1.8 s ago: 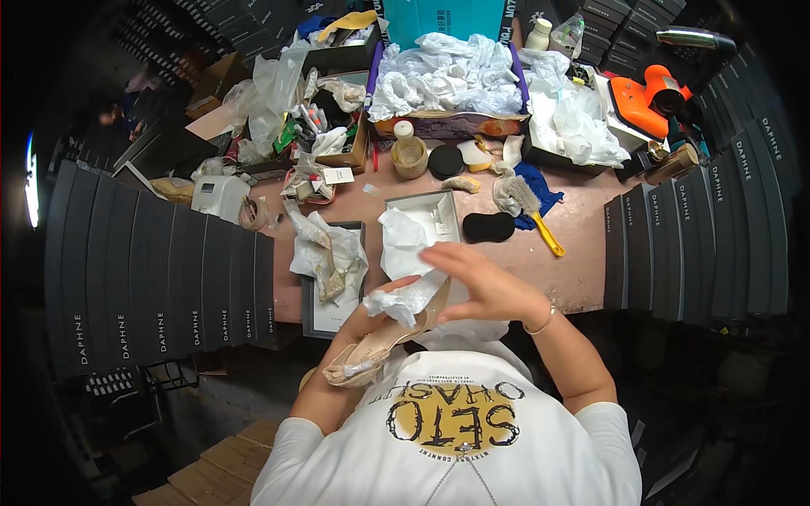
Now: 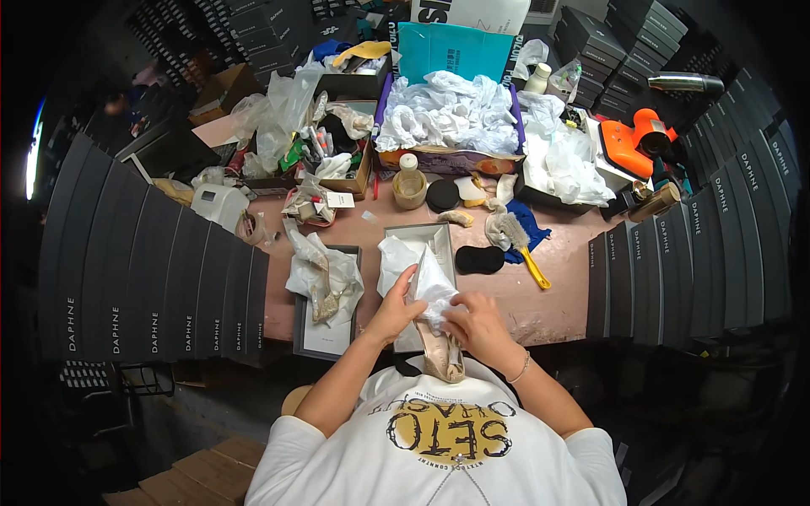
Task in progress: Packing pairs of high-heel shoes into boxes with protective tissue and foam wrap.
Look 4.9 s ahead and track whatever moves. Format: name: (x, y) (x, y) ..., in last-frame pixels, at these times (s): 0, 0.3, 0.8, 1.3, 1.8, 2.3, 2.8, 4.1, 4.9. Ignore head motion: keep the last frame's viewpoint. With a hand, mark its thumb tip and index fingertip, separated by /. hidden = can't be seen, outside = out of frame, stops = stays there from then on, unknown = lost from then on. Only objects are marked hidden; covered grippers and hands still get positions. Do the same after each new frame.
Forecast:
gold glitter high-heel shoe: (439, 335) (441, 334) (445, 331) (431, 310) (436, 301) stops
gold glitter high-heel shoe: (323, 285) (323, 285) (323, 285) (323, 285) (321, 273) (360, 328) (410, 332) (403, 333) (395, 264)
white tissue paper sheet: (434, 286) (434, 275) (439, 272) (407, 268) (407, 255) stops
white tissue paper sheet: (305, 247) (305, 247) (305, 247) (305, 247) (314, 243) (359, 277) (400, 291) (402, 285) (334, 242)
left hand: (426, 304)/(417, 267) (432, 301)/(425, 266) (433, 295)/(421, 260) (372, 313)/(360, 299) (293, 329)/(297, 323) (334, 284)/(372, 282) (372, 294)/(402, 292) (356, 295)/(389, 291) (352, 250)/(388, 242)
right hand: (441, 330)/(435, 314) (445, 298)/(445, 267) (451, 290)/(453, 258) (416, 287)/(408, 256) (334, 320)/(327, 298) (375, 326)/(373, 313) (425, 304)/(428, 304) (366, 312)/(356, 296) (423, 267)/(416, 257)

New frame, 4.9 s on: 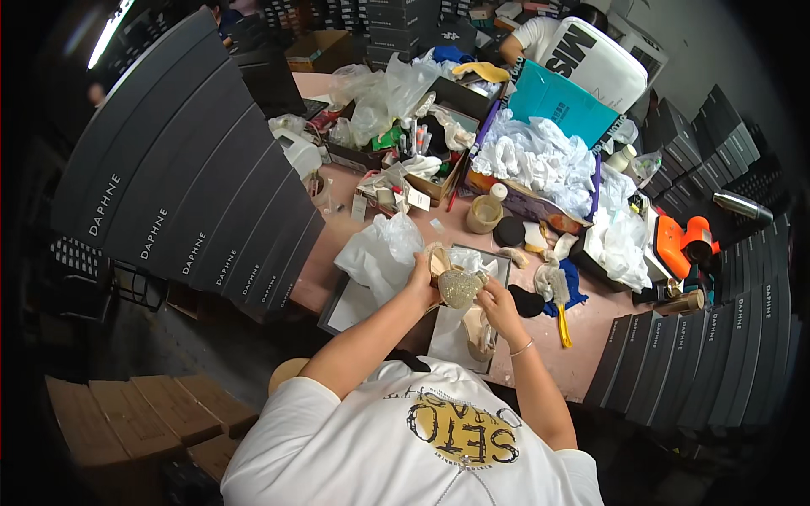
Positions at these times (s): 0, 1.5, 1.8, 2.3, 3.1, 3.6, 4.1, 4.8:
gold glitter high-heel shoe: (453, 278) (442, 273) (441, 281) (426, 349) (429, 362) (410, 335) (422, 348) (438, 353)
white tissue paper sheet: (399, 235) (408, 225) (407, 233) (463, 296) (446, 307) (468, 323) (474, 315) (496, 336)
left hand: (415, 250)/(450, 256) (415, 244)/(450, 252) (419, 246)/(454, 259) (431, 308)/(456, 332) (439, 340)/(451, 331) (420, 311)/(440, 308) (432, 332)/(446, 322) (437, 343)/(450, 324)
right hand: (478, 291)/(473, 280) (470, 311)/(464, 307) (474, 312)/(467, 309) (490, 316)/(479, 307) (478, 337)/(473, 314) (483, 311)/(473, 306) (502, 318)/(488, 312) (517, 331)/(505, 318)

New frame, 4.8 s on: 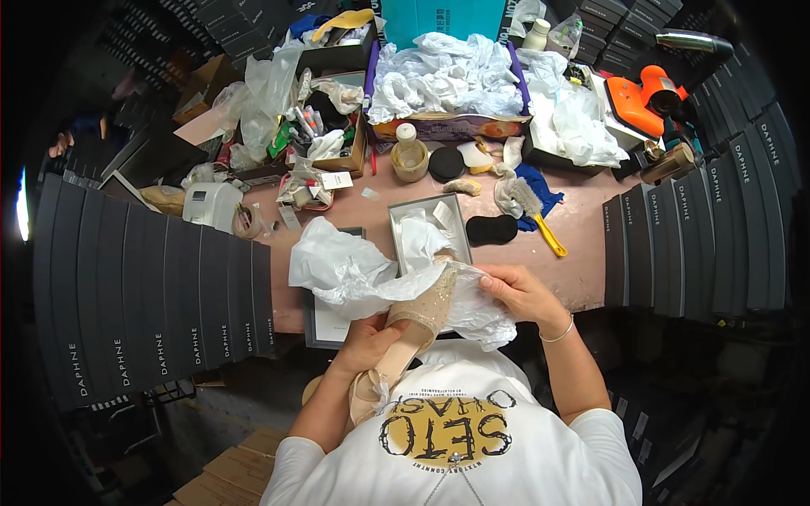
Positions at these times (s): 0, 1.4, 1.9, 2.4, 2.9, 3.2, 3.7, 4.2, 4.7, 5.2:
gold glitter high-heel shoe: (405, 339) (396, 355) (393, 340) (392, 329) (390, 316) (429, 325) (431, 324) (429, 320) (400, 337) (475, 312)
white tissue paper sheet: (456, 297) (421, 299) (436, 283) (426, 265) (405, 254) (417, 245) (419, 265) (398, 249) (375, 284) (411, 266)
left hand: (403, 326)/(408, 299) (398, 326)/(408, 284) (407, 305)/(405, 269) (396, 293)/(391, 261) (386, 279)/(379, 255) (411, 282)/(401, 256) (409, 287)/(398, 245) (396, 281)/(376, 247) (388, 305)/(393, 293) (362, 321)/(349, 304)
right hand: (479, 280)/(462, 270) (429, 335)/(420, 317) (457, 262)/(460, 262) (460, 254)/(467, 259) (448, 247)/(454, 250) (403, 287)/(406, 278) (436, 310)/(432, 294) (407, 268)/(409, 250) (398, 313)/(399, 284) (519, 342)/(489, 312)

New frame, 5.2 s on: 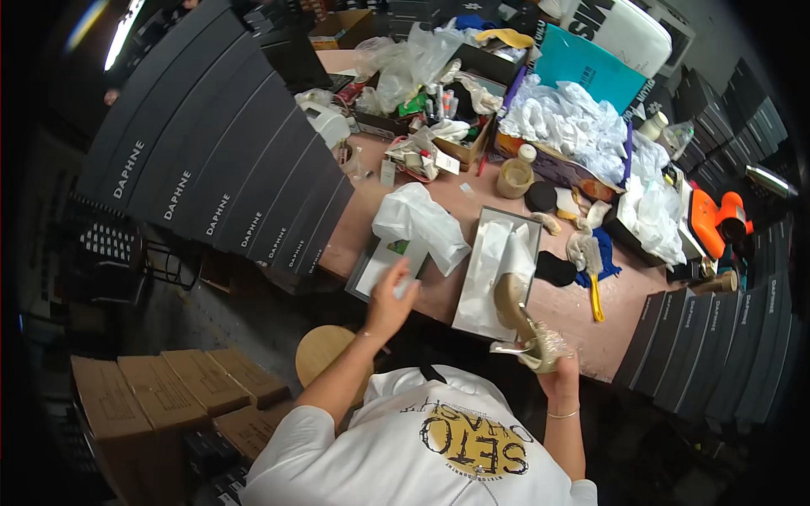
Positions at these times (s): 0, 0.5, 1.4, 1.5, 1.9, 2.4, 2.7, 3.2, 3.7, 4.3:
gold glitter high-heel shoe: (509, 290) (509, 290) (509, 290) (509, 290) (509, 290) (509, 290) (518, 287) (567, 319) (501, 349) hidden
gold glitter high-heel shoe: (524, 323) (547, 306) (480, 289) (496, 292) (555, 301) (603, 307) stops
white tissue paper sheet: (516, 253) (516, 253) (516, 253) (516, 253) (516, 253) (516, 253) (529, 254) (557, 262) hidden hidden
white tissue paper sheet: (487, 260) (532, 258) hidden hidden hidden hidden hidden hidden hidden hidden
white fabric shoe bag: (485, 272) (485, 272) (485, 272) (485, 272) (485, 272) (485, 263) (486, 241) (505, 185) (485, 293) (459, 400)
white fabric shoe bag: (420, 224) (420, 229) (446, 251) (471, 236) (569, 328) (611, 315) stops
left hand: (422, 287)/(418, 267) (406, 255)/(411, 234) (434, 248)/(448, 235) (445, 264)/(463, 249) (517, 398)/(549, 398) (489, 232)/(487, 219) (454, 194)/(457, 203) (486, 192)/(485, 183) (449, 323)/(463, 314) (440, 445)/(446, 443)
right hand: (555, 359)/(534, 328) (594, 351)/(571, 325) (520, 298)/(496, 279) (509, 304)/(497, 281) (575, 340)/(572, 315) (506, 324)/(519, 308) (516, 321)/(522, 321) (593, 376)/(579, 342) (531, 370)/(523, 368) (466, 420)/(467, 401)

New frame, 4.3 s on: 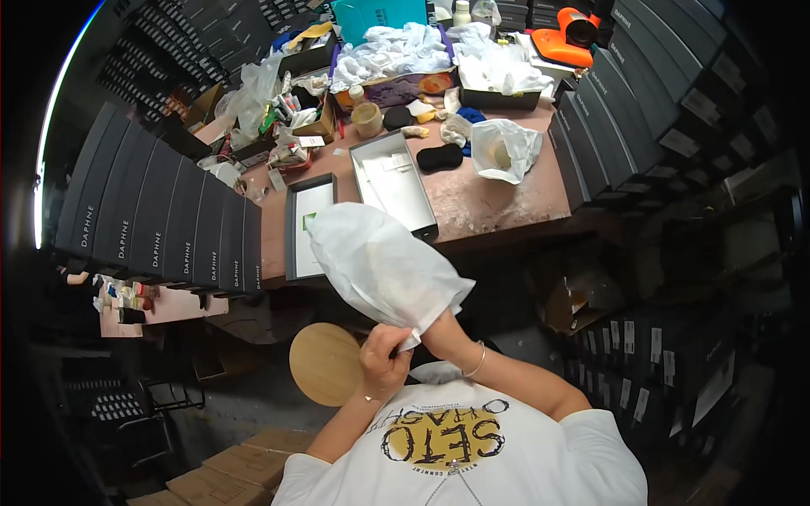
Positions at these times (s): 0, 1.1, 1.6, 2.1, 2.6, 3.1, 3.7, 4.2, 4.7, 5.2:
white fabric shoe bag: (386, 268) (495, 238) (551, 302) (534, 231) (404, 224) (394, 225) hidden hidden hidden hidden
white fabric shoe bag: (506, 151) (506, 151) (506, 151) (506, 151) (506, 151) (506, 151) (511, 148) (495, 156) (450, 172) (399, 189)
white foam wrap sheet: (396, 192) (396, 192) (396, 192) (400, 201) (345, 120) (380, 176) (393, 195) (387, 179) (387, 179) hidden
left hand: (413, 338)/(411, 326) (510, 278)/(481, 251) (441, 252)/(446, 247) (414, 206)/(416, 205) (324, 133)/(325, 115) (392, 203)/(401, 199) (418, 223)/(408, 215) (468, 148)/(487, 166) (418, 167)/(412, 149) (352, 231)/(334, 223)
right hand: (420, 298)/(412, 282) (554, 338)/(521, 329) (574, 300)/(556, 286) (536, 243)/(545, 233) (399, 236)/(403, 222) (419, 247)/(422, 233) (519, 164)/(534, 126) (505, 129)/(482, 114) (473, 184)/(482, 169) (399, 204)/(408, 167)

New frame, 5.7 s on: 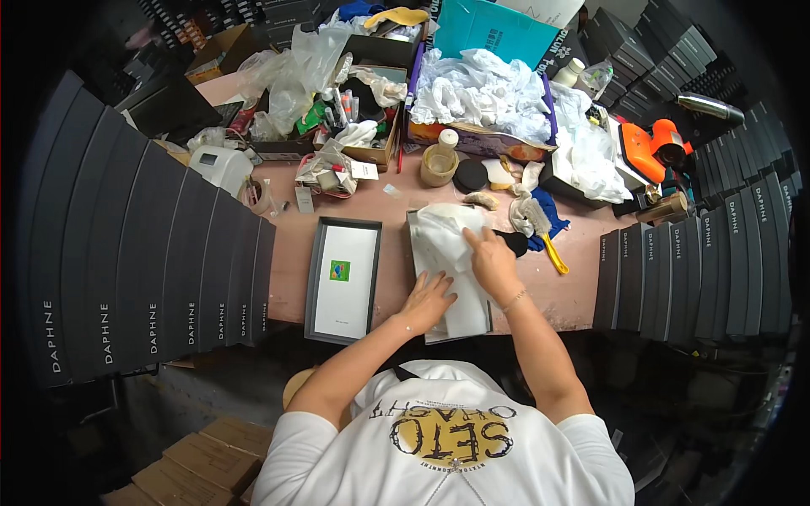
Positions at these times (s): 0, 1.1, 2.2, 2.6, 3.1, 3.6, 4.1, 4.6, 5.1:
white fabric shoe bag: (453, 259) (487, 278) (452, 302) (452, 302) (451, 299) (468, 296) (466, 257) (438, 265) hidden
white foam wrap sheet: hidden (435, 270) (394, 263) (414, 265) (432, 249) (414, 244) (417, 244) hidden hidden
dark gray shoebox lid: (344, 280) (344, 280) (344, 280) (344, 280) (344, 280) (344, 280) (344, 280) (343, 280) (472, 270)
left hand: (437, 307)/(454, 292) (461, 327)/(458, 321) (430, 263)/(421, 239) (442, 217)/(442, 208) (473, 189)/(477, 177) (413, 298)/(442, 263) (434, 287)/(435, 274) (371, 308)/(361, 302) (421, 311)/(415, 301)
right hand: (482, 254)/(469, 231) (511, 300)/(503, 276) (480, 322)/(470, 302) (478, 321)/(471, 300) (477, 319)/(470, 301) (503, 312)/(493, 293) (488, 263)/(487, 247) (445, 305)/(443, 281) (492, 294)/(495, 275)

